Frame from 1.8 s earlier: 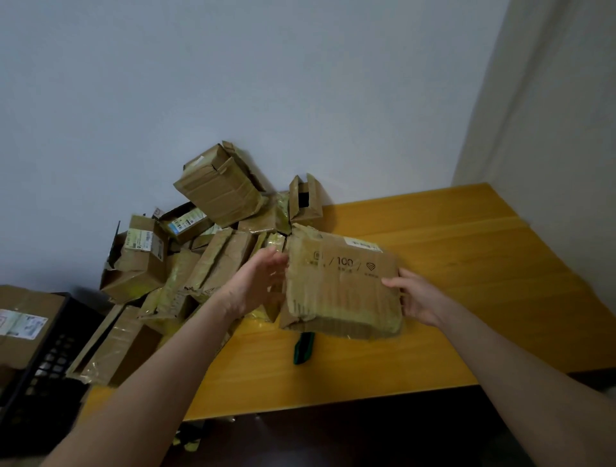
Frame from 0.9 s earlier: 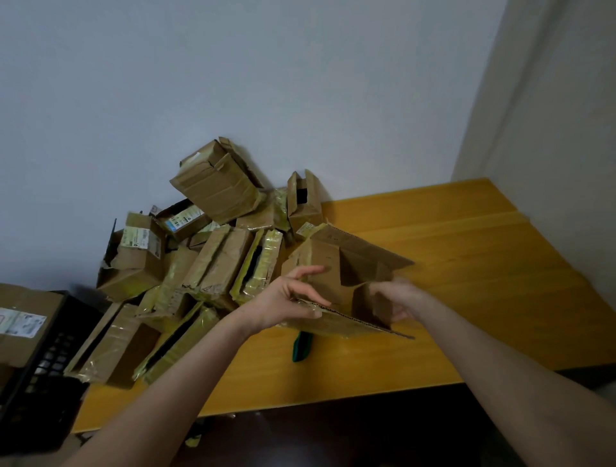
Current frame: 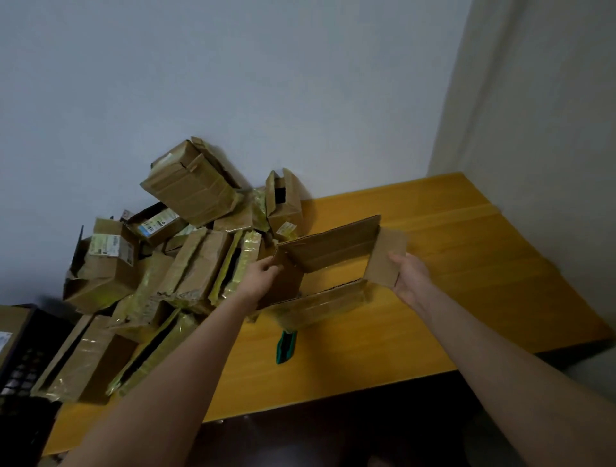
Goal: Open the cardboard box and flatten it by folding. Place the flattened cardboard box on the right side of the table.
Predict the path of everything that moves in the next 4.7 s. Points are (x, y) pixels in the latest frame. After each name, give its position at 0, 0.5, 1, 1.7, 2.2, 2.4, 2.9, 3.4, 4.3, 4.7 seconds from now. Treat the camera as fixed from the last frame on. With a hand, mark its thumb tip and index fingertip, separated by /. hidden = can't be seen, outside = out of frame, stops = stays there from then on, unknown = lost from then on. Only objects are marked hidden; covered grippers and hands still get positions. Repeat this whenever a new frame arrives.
wide cardboard box with white and yellow label: (327, 272) (338, 271) (329, 278) (367, 317) (368, 319) (367, 317) (366, 315) (390, 274) (445, 211) (437, 213)
left hand: (282, 264)/(283, 260) (305, 288)/(313, 267) (284, 278)/(268, 269) (349, 308)/(342, 283) (354, 315)/(346, 292) (354, 313)/(346, 291) (352, 360)/(348, 309) (374, 303)/(379, 273) (375, 240)/(369, 223) (313, 268)/(310, 248)
right hand: (386, 254)/(384, 251) (391, 247)/(395, 247) (395, 298)/(419, 278) (355, 305)/(359, 281) (356, 309)/(360, 286) (355, 305)/(359, 284) (359, 351)/(362, 301) (408, 302)/(397, 271) (406, 234)/(400, 213) (332, 265)/(326, 243)

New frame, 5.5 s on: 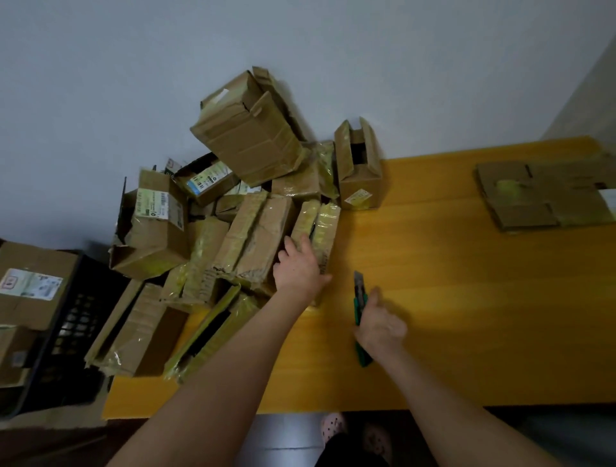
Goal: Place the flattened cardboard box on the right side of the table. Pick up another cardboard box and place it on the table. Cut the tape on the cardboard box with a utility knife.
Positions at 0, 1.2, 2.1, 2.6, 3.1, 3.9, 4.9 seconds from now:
narrow taped cardboard box with orange mark: (314, 241) (330, 276) (332, 273) (340, 273) (341, 263) (341, 260) (350, 269)
green utility knife: (361, 319) (377, 269) (409, 271) (397, 277) (419, 296) (421, 312) (442, 307)
left hand: (329, 274)/(301, 231) (302, 266)/(321, 259) (336, 296)/(324, 244) (352, 292)/(354, 238) (345, 278)/(359, 235) (343, 275)/(361, 233) (360, 281)/(361, 240)
right hand: (357, 323)/(379, 285) (347, 267)/(359, 263) (406, 263)/(405, 263) (396, 272)/(389, 271) (414, 284)/(411, 288) (418, 303)/(419, 284) (435, 295)/(433, 310)

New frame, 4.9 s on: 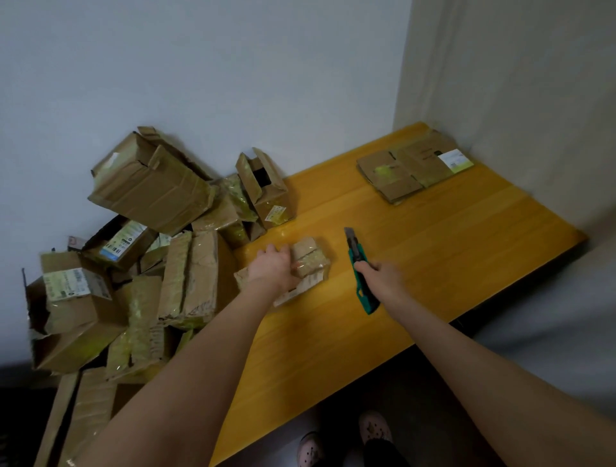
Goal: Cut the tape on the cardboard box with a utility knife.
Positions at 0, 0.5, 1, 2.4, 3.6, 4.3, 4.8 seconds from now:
narrow taped cardboard box with orange mark: (286, 273) (270, 290) (270, 286) (268, 281) (265, 277) (271, 279) (270, 281)
green utility knife: (362, 271) (267, 257) (250, 260) (301, 336) (299, 254) (346, 299) (336, 303)
left hand: (297, 278)/(286, 245) (268, 261)/(250, 255) (249, 256)/(236, 236) (241, 257)/(234, 248) (283, 287)/(274, 239) (287, 287)/(285, 248) (286, 284)/(283, 248)
right hand: (354, 264)/(357, 277) (289, 246)/(284, 253) (281, 245)/(286, 255) (310, 317)/(307, 298) (314, 243)/(308, 248) (337, 289)/(332, 275) (332, 294)/(329, 273)

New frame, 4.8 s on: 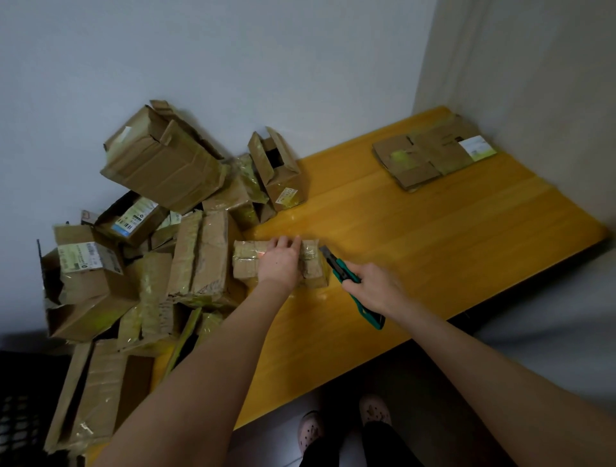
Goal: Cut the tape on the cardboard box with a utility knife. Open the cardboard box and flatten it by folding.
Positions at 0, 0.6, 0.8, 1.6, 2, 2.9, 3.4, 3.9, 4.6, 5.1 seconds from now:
narrow taped cardboard box with orange mark: (280, 263) (281, 260) (296, 272) (302, 275) (300, 274) (291, 283) (294, 279) (292, 269) (288, 266) (305, 225)
green utility knife: (351, 287) (376, 279) (361, 258) (347, 285) stops
left hand: (296, 268)/(295, 231) (300, 263)/(298, 229) (316, 251)/(291, 231) (300, 273)/(283, 241) (285, 267)/(277, 251) (272, 251)/(273, 249) (270, 239)/(270, 241) (257, 231)/(265, 238) (283, 215)/(285, 217) (277, 238)/(242, 231)
right hand: (343, 279)/(341, 258) (351, 274)/(351, 277) (352, 259)/(352, 260) (300, 260)/(309, 275) (307, 270)/(309, 280) (303, 273)/(311, 286) (304, 260)/(330, 248) (316, 249)/(310, 244) (309, 230)/(317, 225) (351, 194)/(348, 210)

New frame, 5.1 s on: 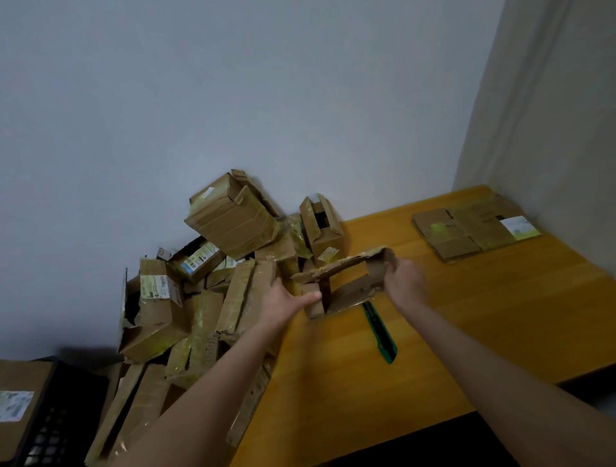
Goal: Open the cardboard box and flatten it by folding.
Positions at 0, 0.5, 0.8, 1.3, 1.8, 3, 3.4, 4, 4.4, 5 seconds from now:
narrow taped cardboard box with orange mark: (345, 283) (348, 279) (341, 283) (344, 297) (328, 280) (337, 268) (329, 277) (331, 330) (342, 338) (339, 342)
left hand: (319, 293)/(289, 282) (297, 300)/(306, 300) (301, 280)/(307, 290) (310, 305)/(293, 270) (300, 303)/(287, 259) (277, 250)/(295, 279) (298, 290)/(285, 286) (311, 334)/(297, 329) (308, 347)/(291, 319) (330, 337)/(321, 313)
right hand: (389, 260)/(386, 275) (391, 270)/(388, 264) (382, 278)/(375, 270) (366, 291)/(367, 286) (365, 275)/(376, 274) (390, 272)/(381, 265) (372, 294)/(378, 288) (367, 338)/(367, 320) (344, 340)/(346, 306) (333, 343)/(336, 319)

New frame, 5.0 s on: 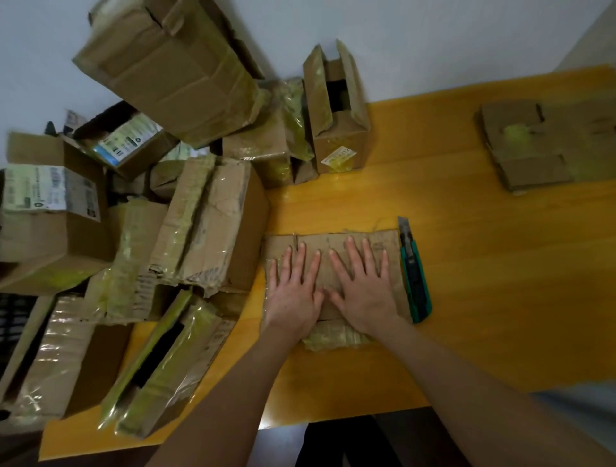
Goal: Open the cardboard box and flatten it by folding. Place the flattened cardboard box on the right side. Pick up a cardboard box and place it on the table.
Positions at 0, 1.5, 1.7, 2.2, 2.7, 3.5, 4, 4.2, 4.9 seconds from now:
narrow taped cardboard box with orange mark: (334, 287) (335, 295) (335, 302) (344, 321) (488, 239) outside outside outside outside
left hand: (322, 283)/(315, 246) (329, 287)/(321, 247) (308, 291)/(288, 253) (307, 264)/(289, 254) (381, 180)/(371, 172) outside/(555, 127) (550, 182)/(539, 142) (535, 173)/(521, 131) (324, 215)/(320, 173)
right hand: (326, 286)/(334, 252) (336, 278)/(337, 243) (356, 284)/(363, 247) (364, 306)/(374, 270) (477, 220)/(534, 202) outside (596, 179)/outside (577, 169)/(594, 126) (332, 222)/(340, 174)

